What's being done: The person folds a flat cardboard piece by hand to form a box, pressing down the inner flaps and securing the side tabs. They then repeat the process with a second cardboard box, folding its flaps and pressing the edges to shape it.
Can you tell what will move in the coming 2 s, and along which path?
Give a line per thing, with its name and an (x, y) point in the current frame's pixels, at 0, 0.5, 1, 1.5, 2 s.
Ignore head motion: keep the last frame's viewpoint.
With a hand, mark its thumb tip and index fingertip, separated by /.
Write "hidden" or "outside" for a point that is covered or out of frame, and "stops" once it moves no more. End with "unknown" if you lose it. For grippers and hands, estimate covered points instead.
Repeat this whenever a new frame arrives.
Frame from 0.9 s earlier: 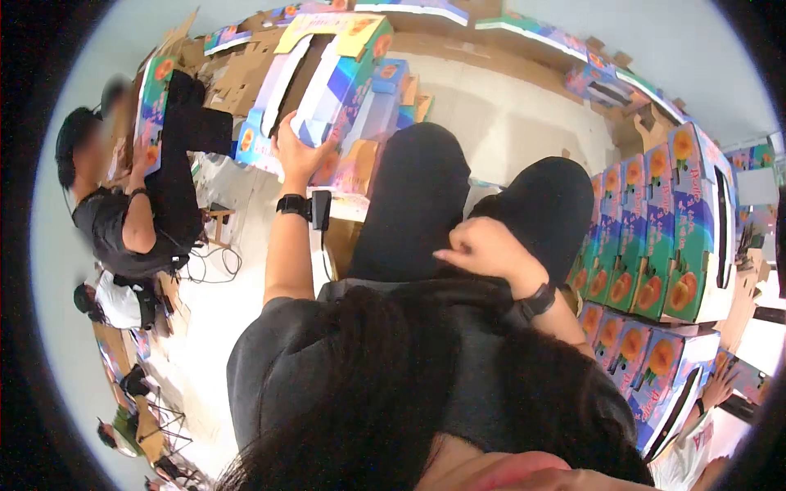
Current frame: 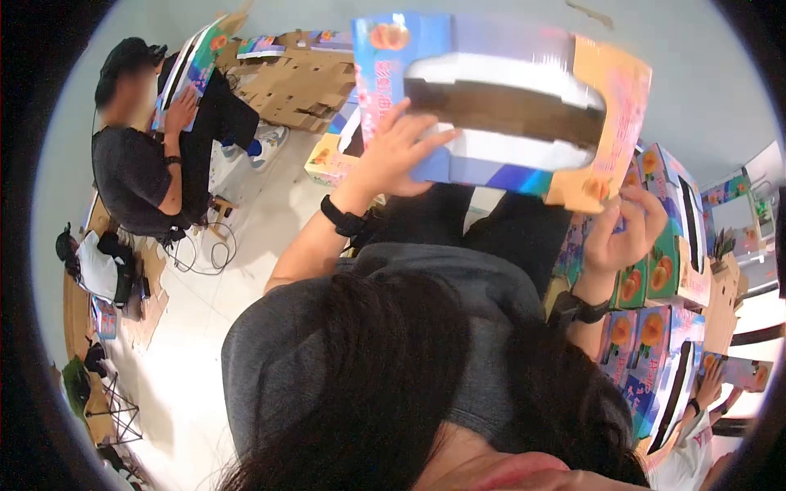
colorful peach cardboard box: (499, 110) (521, 117) (519, 122) (515, 126) (511, 133)
left hand: (427, 177)/(455, 132) (468, 179)/(482, 133) (493, 157)/(482, 136) (486, 125)/(514, 134) (442, 119)/(470, 102)
right hand: (600, 196)/(607, 198) (541, 164)/(551, 152) (537, 160)/(552, 167) (534, 164)/(547, 173) (525, 191)/(539, 193)

